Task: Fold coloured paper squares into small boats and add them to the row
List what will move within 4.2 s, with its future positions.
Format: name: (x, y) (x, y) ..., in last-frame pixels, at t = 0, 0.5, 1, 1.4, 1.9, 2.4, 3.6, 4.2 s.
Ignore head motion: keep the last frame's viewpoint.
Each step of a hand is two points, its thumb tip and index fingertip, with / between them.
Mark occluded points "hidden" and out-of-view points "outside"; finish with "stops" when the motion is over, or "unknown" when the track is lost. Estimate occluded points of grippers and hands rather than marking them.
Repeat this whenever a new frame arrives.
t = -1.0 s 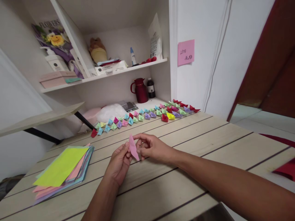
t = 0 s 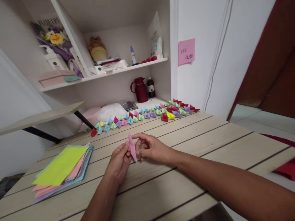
left hand: (130, 141)/(131, 148) (134, 143)/(133, 148) (132, 143)/(131, 149) (132, 143)/(130, 149) (138, 146)/(136, 150) (134, 143)/(133, 149) stops
right hand: (137, 155)/(129, 139) (138, 152)/(130, 139) (140, 150)/(132, 138) (140, 148)/(133, 140) (137, 151)/(132, 142) (138, 143)/(133, 138) (137, 142)/(131, 136) (140, 143)/(132, 139)

